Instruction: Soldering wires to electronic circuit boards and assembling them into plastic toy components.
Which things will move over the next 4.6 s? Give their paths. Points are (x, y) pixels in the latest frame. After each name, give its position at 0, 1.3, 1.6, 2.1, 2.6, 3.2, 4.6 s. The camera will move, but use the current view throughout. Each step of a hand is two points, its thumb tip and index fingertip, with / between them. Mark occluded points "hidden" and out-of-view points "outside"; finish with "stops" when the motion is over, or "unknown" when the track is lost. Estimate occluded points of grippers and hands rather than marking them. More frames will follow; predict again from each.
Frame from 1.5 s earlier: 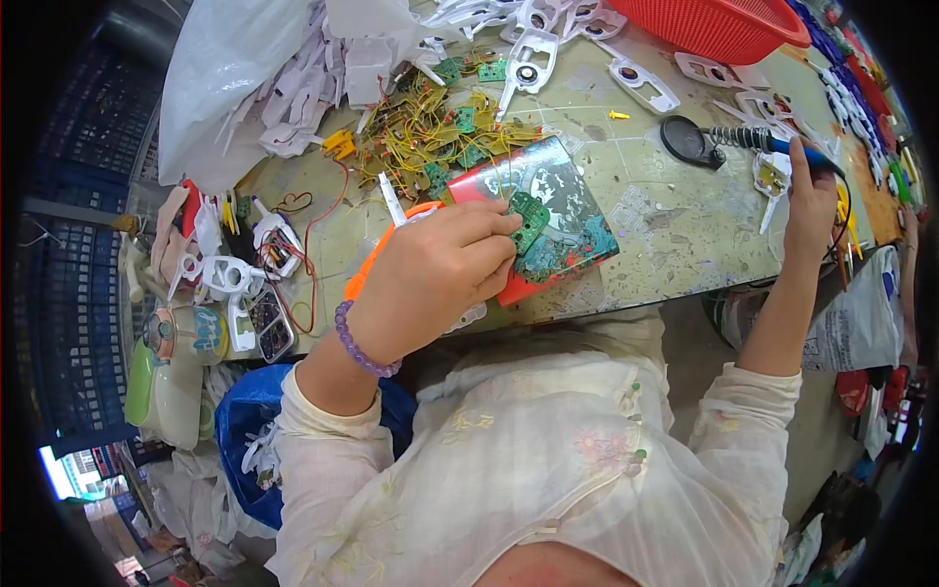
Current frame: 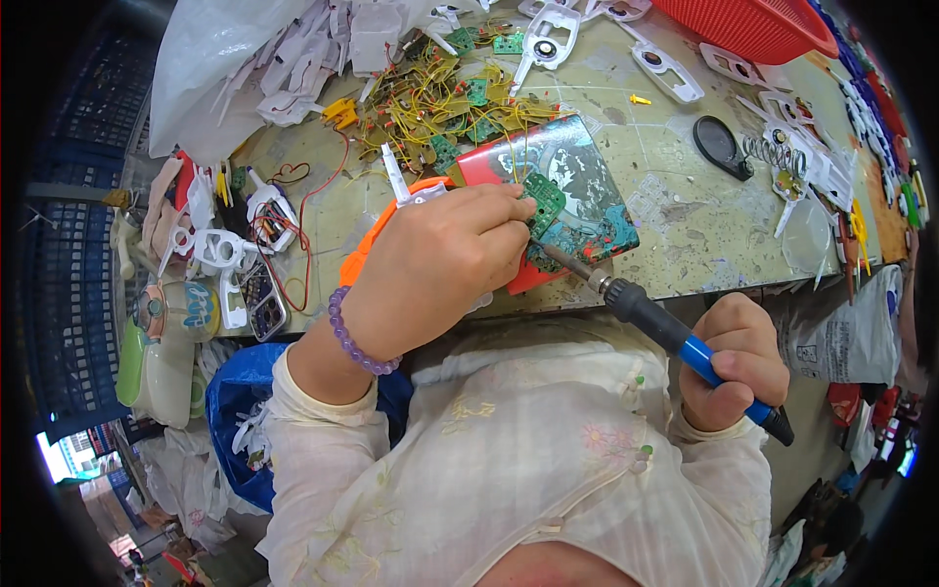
blue and black soldering iron: (653, 318) (691, 144) (614, 96) (558, 109) (563, 118) (692, 278) (650, 323)
left hand: (507, 254)/(513, 236) (436, 239)/(474, 204) (491, 246)/(502, 230) (508, 236)/(504, 220) (513, 239)/(517, 226) stops
right hand: (727, 419)/(722, 359) (735, 197)/(731, 157) (604, 174)/(605, 137) (553, 198)/(548, 153) (554, 199)/(546, 159) (759, 295)/(731, 278) (667, 395)/(672, 358)

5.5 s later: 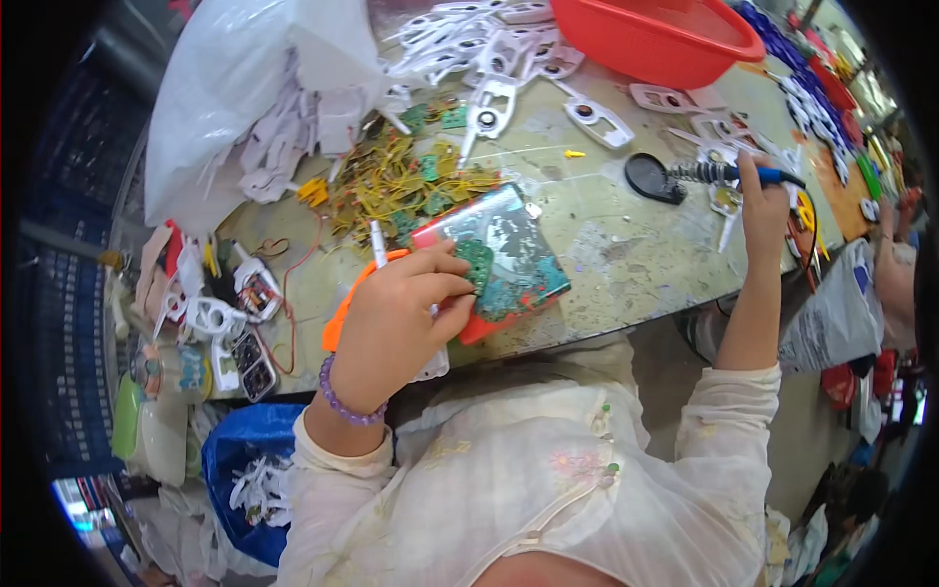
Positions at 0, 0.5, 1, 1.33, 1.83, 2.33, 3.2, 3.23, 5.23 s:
blue and black soldering iron: (741, 173) (727, 180) (727, 180) (727, 180) (727, 180) (727, 180) (727, 180) (727, 180) (564, 341)
green circuit board with wires: (474, 264) (480, 264) (463, 277) (400, 294) (399, 308) (379, 298) hidden hidden hidden
white toy front shell with speaker: (596, 120) (596, 120) (596, 120) (596, 120) (575, 105) (491, 193) (481, 239) (483, 240) (491, 253)
left hand: (462, 299)/(461, 290) (489, 280)/(471, 242) (433, 341)/(436, 279) (400, 317)/(374, 247) (380, 286)/(378, 266) (362, 277)/(359, 261) (459, 306)/(451, 294) (461, 306)/(453, 296) (476, 292)/(469, 298)
right hand: (740, 155)/(737, 165) (655, 267)/(674, 241) (467, 310)/(446, 234) (419, 301)/(409, 286) (574, 105)/(574, 102) (535, 185)/(530, 178) (493, 300)/(493, 286) (498, 295)/(496, 277) (652, 379)/(648, 345)

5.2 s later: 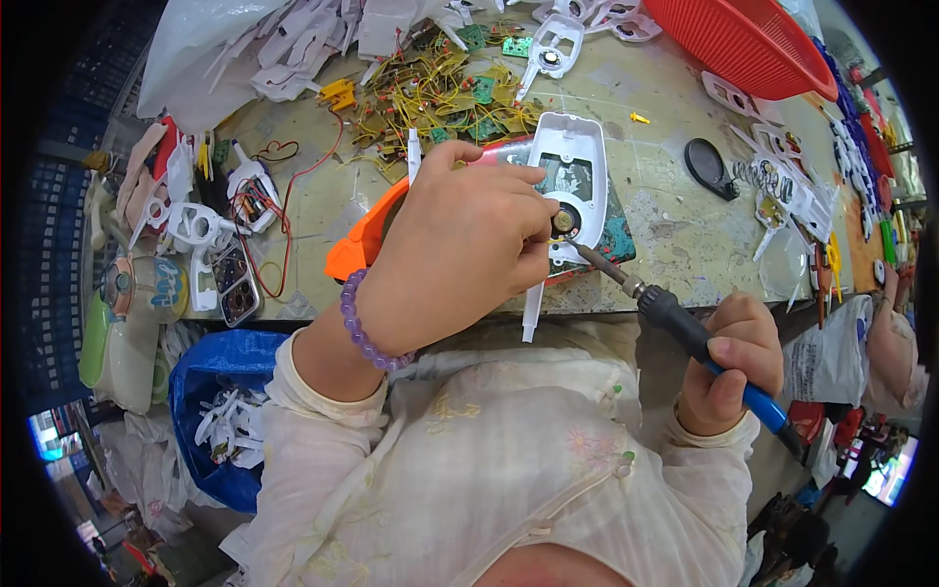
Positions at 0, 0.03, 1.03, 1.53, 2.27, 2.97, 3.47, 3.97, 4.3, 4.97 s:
blue and black soldering iron: (681, 326) (680, 325) (735, 314) (632, 163) (644, 198) (707, 306) (697, 304) (724, 319) (832, 262) (788, 194)
left hand: (534, 237)/(524, 242) (534, 237)/(525, 242) (531, 246)/(532, 239) (502, 276)/(504, 259) (526, 245)/(523, 239) (528, 245)/(522, 244) (532, 245)/(525, 244) (538, 246)/(529, 244) (531, 242)/(527, 237) (542, 243)/(533, 239)
right hand: (721, 380)/(718, 342) (718, 383)/(717, 345) (763, 389)/(762, 340) (599, 229)/(618, 200) (623, 265)/(661, 218) (731, 346)/(730, 316) (721, 345)/(721, 319) (751, 383)/(744, 341) (856, 316)/(852, 301) (792, 221)/(793, 230)

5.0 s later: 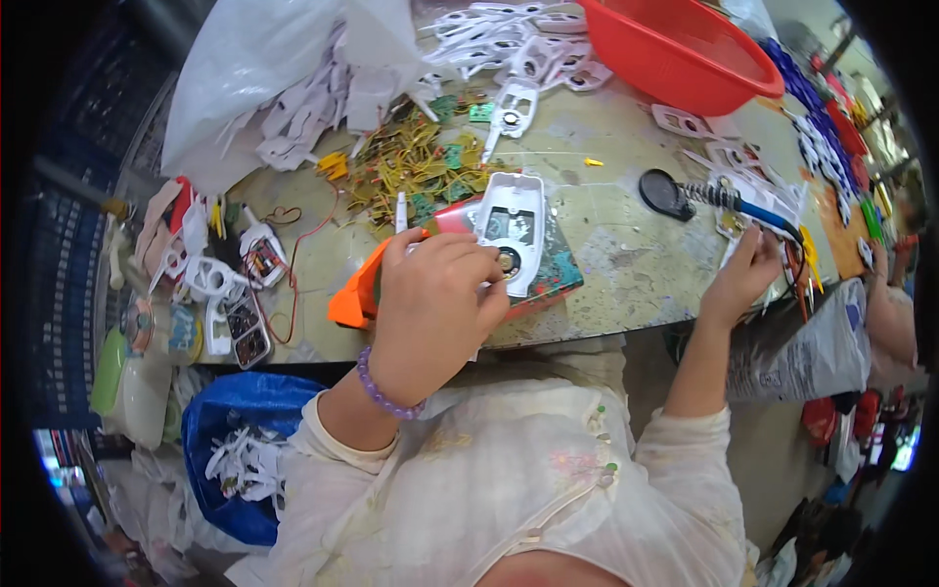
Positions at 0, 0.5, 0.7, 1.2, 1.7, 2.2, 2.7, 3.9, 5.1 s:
white toy back housing with antenna: (402, 214) (415, 292) (413, 275) (416, 307) (416, 307) (416, 307) (411, 308) (229, 431) hidden
white toy front shell with speaker: (509, 238) (493, 245) (490, 266) (482, 290) (457, 299) (461, 251) (423, 315) (228, 413) hidden
left hand: (495, 282)/(488, 279) (429, 336)/(426, 284) (452, 347)/(440, 295) (399, 312)/(402, 218) (403, 295)/(402, 215) (399, 271)/(367, 215) (390, 300)/(398, 291) (213, 356)/(231, 330) (246, 432)/(248, 416)
right hand: (743, 221)/(748, 230) (551, 259)/(533, 251) (535, 268)/(514, 252) (505, 272)/(503, 256) (473, 271)/(469, 274) (474, 203)/(459, 222) (443, 300)/(437, 282) (480, 355)/(458, 335) (446, 431)/(419, 418)

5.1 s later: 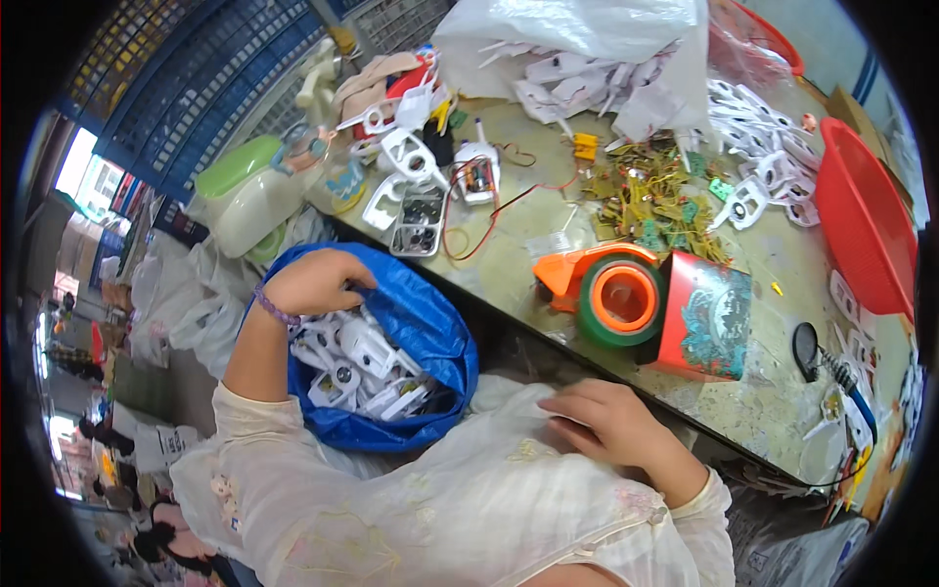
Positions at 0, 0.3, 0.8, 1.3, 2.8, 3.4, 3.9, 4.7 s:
white toy back housing with antenna: hidden hidden (525, 98) (605, 294) (660, 308) (660, 308) (660, 308) (635, 304)
green circuit board with wires: hidden hidden hidden hidden (727, 324) (714, 339) (722, 344) (695, 347)
left hand: (355, 301)/(367, 289) (525, 163)/(533, 152) (516, 108)/(511, 101) (663, 277)/(632, 267) (692, 293)/(723, 273) (677, 342)/(688, 343) (695, 314)/(710, 308) (577, 346)/(636, 286)
right hand: (559, 427)/(548, 402) (693, 418)/(696, 414) (693, 408)/(700, 400) (689, 406)/(696, 398) (742, 334)/(744, 294) (727, 349)/(746, 314) (739, 345)/(750, 323) (683, 295)/(685, 283)

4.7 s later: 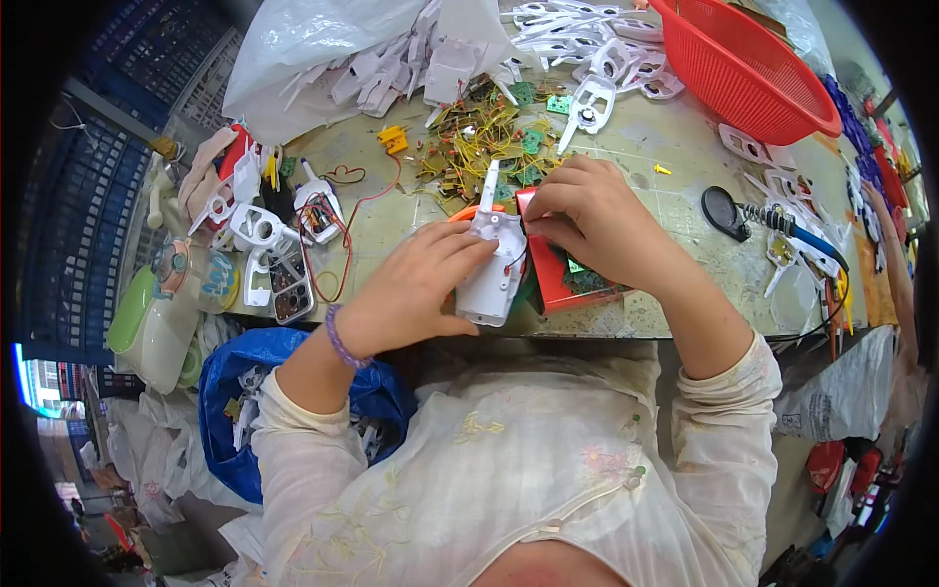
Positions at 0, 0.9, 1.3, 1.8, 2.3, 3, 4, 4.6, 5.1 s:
blue and black soldering iron: (786, 226) (786, 226) (786, 226) (786, 226) (786, 226) (786, 226) (731, 336) (684, 339) (680, 338)
white toy back housing with antenna: (490, 269) (520, 298) stops
green circuit board with wires: (584, 274) (583, 253) (579, 244) (588, 238) (588, 238) (591, 240) (586, 246) stops
left hand: (467, 329)/(492, 246) (549, 252)/(549, 240) (550, 266)/(553, 252) (541, 259)/(549, 245) (553, 284)/(556, 274) (554, 270)/(553, 266) (550, 284)/(555, 270) stops
right hand: (545, 231)/(541, 218) (598, 246)/(606, 223) (586, 265)/(592, 251) (567, 342)/(569, 331) (581, 290)/(593, 274) (778, 279)/(797, 280) (805, 376)/(789, 353) (738, 400)/(735, 366) (734, 400)/(731, 366)

